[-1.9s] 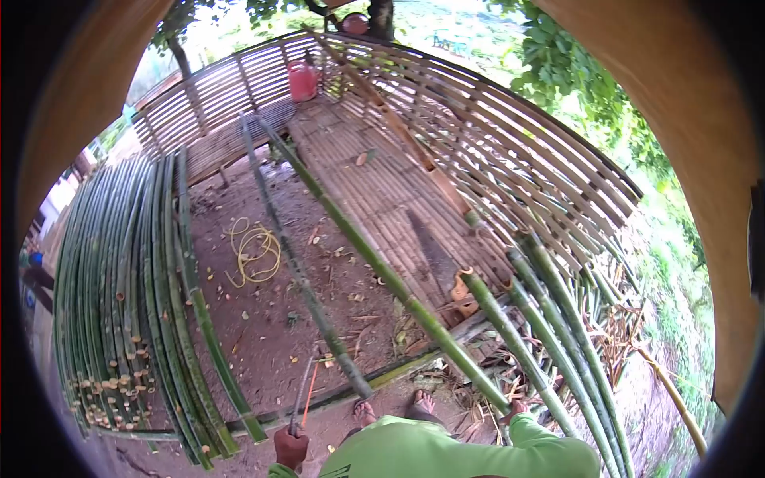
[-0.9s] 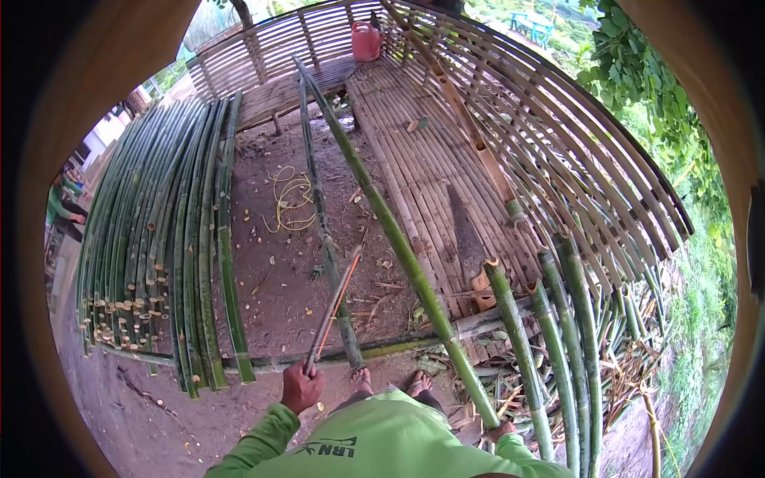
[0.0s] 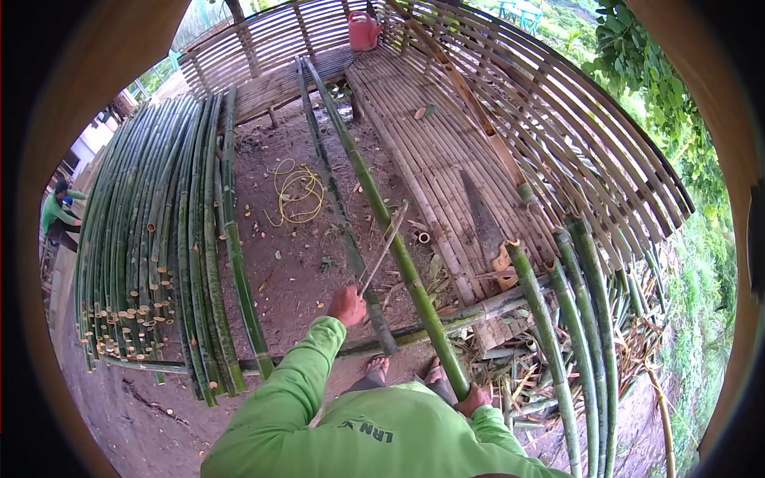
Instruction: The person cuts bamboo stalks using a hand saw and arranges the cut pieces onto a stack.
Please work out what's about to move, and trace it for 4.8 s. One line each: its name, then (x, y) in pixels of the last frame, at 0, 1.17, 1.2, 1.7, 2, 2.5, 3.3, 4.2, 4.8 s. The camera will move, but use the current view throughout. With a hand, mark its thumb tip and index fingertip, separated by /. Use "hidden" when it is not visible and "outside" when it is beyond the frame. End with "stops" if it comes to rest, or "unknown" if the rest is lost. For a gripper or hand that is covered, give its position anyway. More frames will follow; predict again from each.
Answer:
bow saw with orange blade: (382, 251) (382, 361) (382, 361) (388, 358) (391, 357) (406, 369) (398, 405) (398, 410) (394, 416)
thick green bamboo pole: (380, 215) (368, 265) (370, 266) (370, 265) (369, 265) (378, 275) (389, 294) (375, 282) (378, 282)
left hand: (362, 300)/(358, 295) (327, 385)/(319, 383) (327, 384)/(319, 381) (328, 382)/(323, 380) (327, 383)/(324, 382) (352, 387)/(348, 386) (348, 433)/(342, 430) (350, 437)/(350, 431) (348, 446)/(349, 440)
right hand: (455, 406)/(470, 390) (411, 399)/(420, 392) (411, 400)/(420, 392) (412, 398)/(420, 391) (412, 399)/(420, 392) (421, 411)/(428, 401) (418, 409)/(423, 403) (416, 406)/(420, 399) (420, 403)/(426, 396)

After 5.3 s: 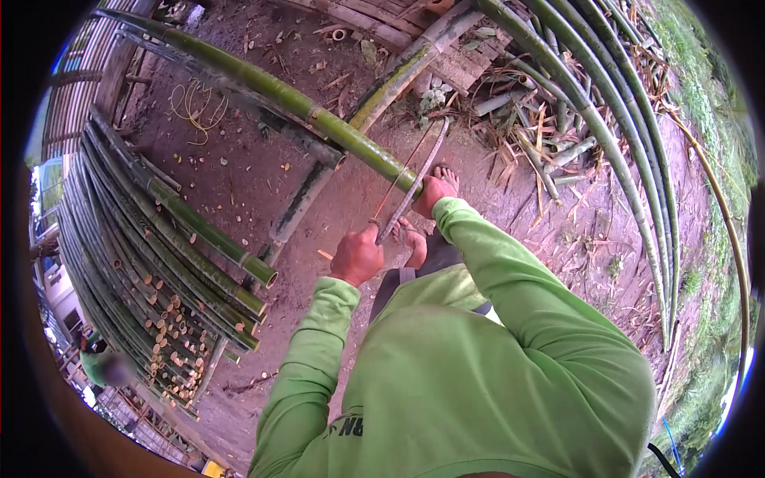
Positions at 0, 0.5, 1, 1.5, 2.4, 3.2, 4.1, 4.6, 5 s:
bow saw with orange blade: (414, 179) (385, 243) (417, 167) (389, 221) (387, 226) (398, 175) (357, 292) (337, 330) (332, 351)
thick green bamboo pole: (275, 90) (267, 90) (271, 95) (259, 108) (258, 104) (268, 116) (241, 94) (206, 82) (191, 135)
slimmer green bamboo pole: hidden hidden hidden hidden hidden hidden (479, 117) (361, 141) (361, 141)
left hand: (376, 243)/(372, 238) (350, 327)/(347, 318) (373, 228)/(370, 226) (357, 296)/(356, 292) (360, 301)/(358, 297) (373, 230)/(371, 224) (342, 349)/(341, 344) (345, 374)/(344, 373) (345, 389)/(344, 389)
right hand: (420, 200)/(422, 183) (423, 200)/(426, 190) (424, 203)/(426, 190) (415, 204)/(416, 194) (414, 204)/(419, 192) (413, 198)/(419, 184) (479, 138)/(490, 122) (364, 162)/(361, 121) (331, 261)/(331, 227)

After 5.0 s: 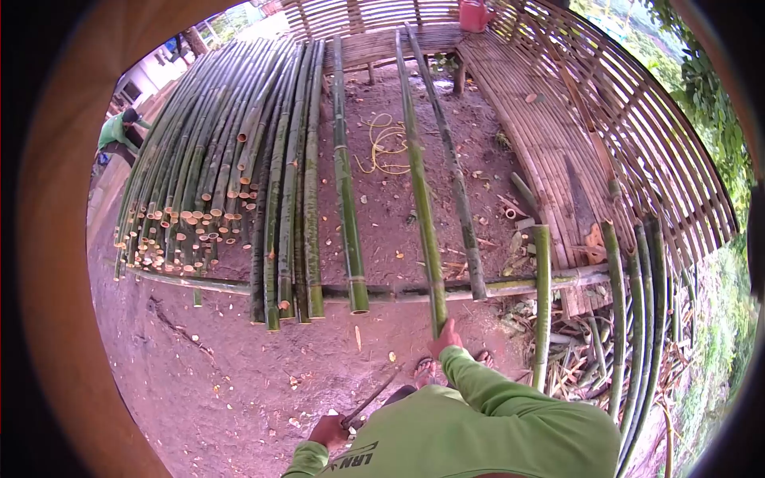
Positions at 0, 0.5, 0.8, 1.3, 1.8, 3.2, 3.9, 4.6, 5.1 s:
bow saw with orange blade: (372, 397) (371, 383) (378, 392) (395, 379) (411, 366) (430, 377) (440, 285) (413, 239) (437, 223)
thick green bamboo pole: (418, 173) (394, 167) (344, 180) (297, 176) stops
slimmer green bamboo pole: (543, 311) (543, 311) (543, 311) (543, 311) (543, 311) (496, 181) (466, 167) (477, 96) (501, 157)
left hand: (349, 431)/(343, 430) (350, 421)/(344, 419) (352, 426)/(351, 424) (353, 416)/(353, 415) (378, 385)/(375, 382) (408, 439)/(396, 439) (417, 334)/(403, 335) (393, 285)/(379, 288) (417, 253)/(411, 253)
right hand: (430, 344)/(449, 325) (446, 343)/(462, 318) (395, 329)/(410, 308) (171, 447)/(108, 390) (522, 382)/(559, 347) (530, 368)/(548, 349) (508, 351)/(521, 337) (502, 166)/(518, 141) (539, 333)/(558, 322)

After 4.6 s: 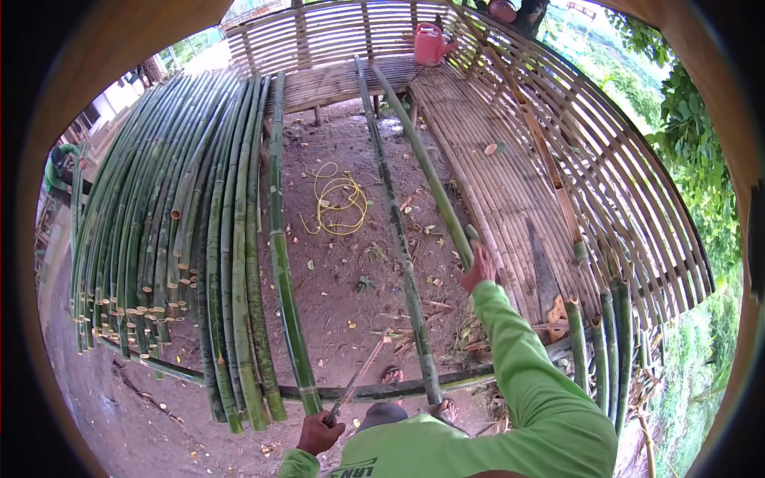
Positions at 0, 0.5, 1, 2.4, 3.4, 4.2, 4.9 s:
bow saw with orange blade: (359, 376) (383, 350) (403, 372) (385, 404) (445, 407) (461, 430) (470, 433)
slimmer green bamboo pole: (430, 173) (455, 235) (443, 255) (441, 301) (438, 288) (450, 312) (458, 329)
left hand: (343, 426)/(330, 431) (365, 385)/(359, 383) (385, 401)/(380, 397) (358, 448)/(349, 446) (401, 428)/(396, 425) (418, 449)/(415, 447) (431, 460)/(427, 458)
right hand: (457, 271)/(478, 239) (496, 423)/(517, 408) (474, 415)/(483, 410) (467, 440)/(475, 433) (451, 412)/(457, 409) (465, 431)/(465, 429) (464, 430)/(465, 427)

